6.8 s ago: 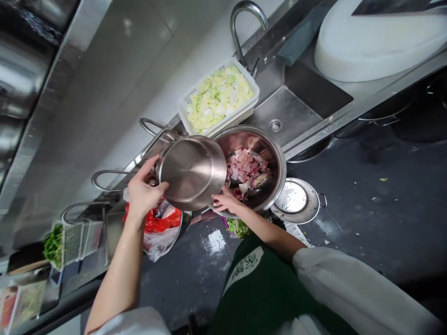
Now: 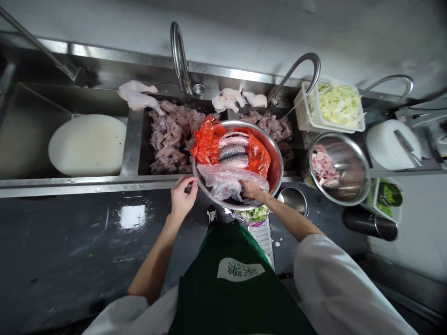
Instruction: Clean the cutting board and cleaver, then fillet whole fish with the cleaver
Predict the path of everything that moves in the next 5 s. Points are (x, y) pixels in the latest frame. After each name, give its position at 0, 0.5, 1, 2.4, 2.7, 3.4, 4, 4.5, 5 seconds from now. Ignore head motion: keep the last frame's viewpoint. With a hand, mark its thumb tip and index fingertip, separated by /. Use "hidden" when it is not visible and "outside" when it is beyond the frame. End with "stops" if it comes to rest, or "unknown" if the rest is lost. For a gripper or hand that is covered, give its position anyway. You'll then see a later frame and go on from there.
whole fish: (227, 186) (258, 181) (271, 176) (347, 298) (321, 279) (285, 250) (326, 256) (423, 275) outside
clear plastic bag: (227, 181) (267, 181) (264, 166) hidden (280, 202) (260, 207) (266, 203) stops
left hand: (197, 181)/(200, 180) (235, 181)/(240, 163) (261, 180)/(248, 155) unknown

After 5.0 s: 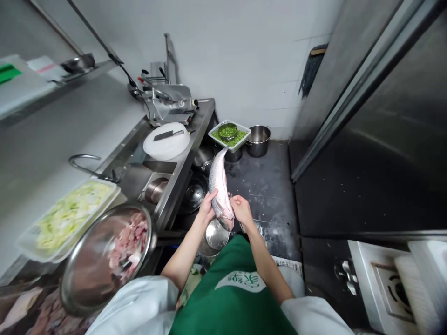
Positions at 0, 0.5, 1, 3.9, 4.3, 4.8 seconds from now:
whole fish: (221, 191) (202, 138) (171, 141) (161, 136) stops
steel cleaver: (167, 135) (167, 135) (167, 135) (170, 112) (176, 126) (178, 128)
left hand: (219, 190)/(221, 186) (202, 134)/(201, 137) (174, 134)/(170, 141) (222, 191)/(222, 189) (169, 143)/(169, 143) (163, 142)/(158, 145)
right hand: (229, 197)/(230, 202) (214, 141)/(217, 144) (197, 132)/(196, 134) (180, 115)/(183, 115) (182, 124)/(183, 125) (184, 126)/(186, 127)

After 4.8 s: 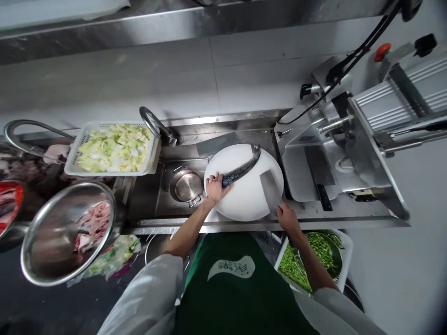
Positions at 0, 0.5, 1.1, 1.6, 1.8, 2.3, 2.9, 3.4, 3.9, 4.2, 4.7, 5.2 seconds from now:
steel cleaver: (271, 192) (272, 192) (272, 192) (270, 191) (272, 191) (273, 190) (247, 174) (249, 174) (234, 179) (221, 180) (225, 188) (220, 179)
left hand: (228, 185)/(224, 176) (222, 176)/(217, 169) (223, 189)/(220, 176) (221, 182)/(220, 174) (222, 186)/(221, 174) (224, 185)/(218, 179) (216, 190)/(215, 188) (225, 187)/(223, 184) (221, 190)/(223, 193) (221, 190)/(224, 192) (222, 189)/(225, 191) (224, 188)/(227, 190)
right hand: (277, 206)/(279, 207) (277, 207)/(279, 208) (277, 207)/(279, 208) (277, 208)/(279, 208) (277, 208)/(279, 207) (276, 207)/(279, 206) (256, 196)/(256, 196) (259, 193)/(261, 192) (248, 199)/(249, 199) (236, 198)/(238, 198) (246, 213)/(245, 211) (235, 196)/(236, 197)

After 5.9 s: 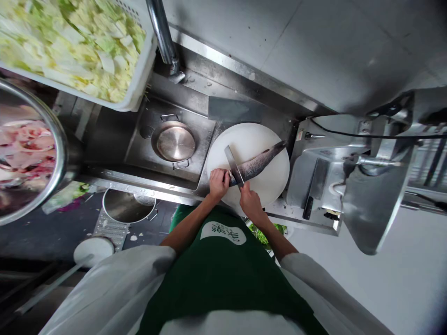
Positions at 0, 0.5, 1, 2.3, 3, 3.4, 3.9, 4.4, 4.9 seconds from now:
steel cleaver: (234, 167) (234, 162) (236, 176) (230, 160) (225, 153) (237, 166) (238, 152) (226, 154) (277, 176)
fish head: hidden hidden hidden (210, 177) (209, 176) (212, 177) (215, 165) (215, 164) (226, 151)
left hand: (227, 172)/(228, 175) (234, 185)/(236, 177) (226, 183)/(230, 174) (215, 183)/(210, 171) (212, 181)/(208, 170) (205, 183)/(220, 177) (220, 172)/(221, 166) (221, 170)/(223, 167) (232, 159)/(232, 148)
right hand: (243, 191)/(242, 190) (240, 186)/(240, 184) (245, 200)/(245, 193) (233, 183)/(234, 178) (224, 176)/(226, 173) (240, 187)/(240, 185) (239, 182)/(239, 179) (226, 178)/(227, 175) (268, 197)/(270, 195)

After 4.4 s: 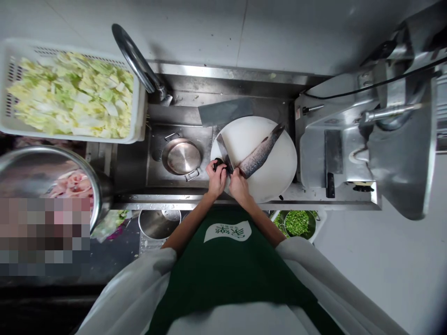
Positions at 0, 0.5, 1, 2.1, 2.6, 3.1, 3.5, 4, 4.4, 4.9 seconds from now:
steel cleaver: (225, 154) (281, 159) (286, 173) (281, 174) (234, 185) (243, 169) (242, 169) (242, 168) (237, 162) (236, 161)
fish head: (219, 166) (226, 151) (233, 146) (228, 153) (196, 161) (222, 163) (222, 164) (223, 170) (225, 173) (225, 173)
left hand: (224, 169)/(225, 166) (232, 156)/(229, 146) (236, 172)/(237, 171) (234, 144)/(232, 138) (193, 152)/(194, 155) (224, 158)/(223, 152) (222, 168)/(223, 153) (226, 173)/(222, 163) (222, 174)/(222, 174) (172, 173)/(171, 171)
right hand: (231, 175)/(232, 172) (277, 183)/(281, 180) (282, 191)/(281, 190) (280, 191)/(280, 190) (249, 204)/(249, 203) (252, 188)/(252, 187) (251, 188)/(252, 187) (251, 189)/(251, 187) (249, 187)/(247, 183) (248, 187)/(247, 182)

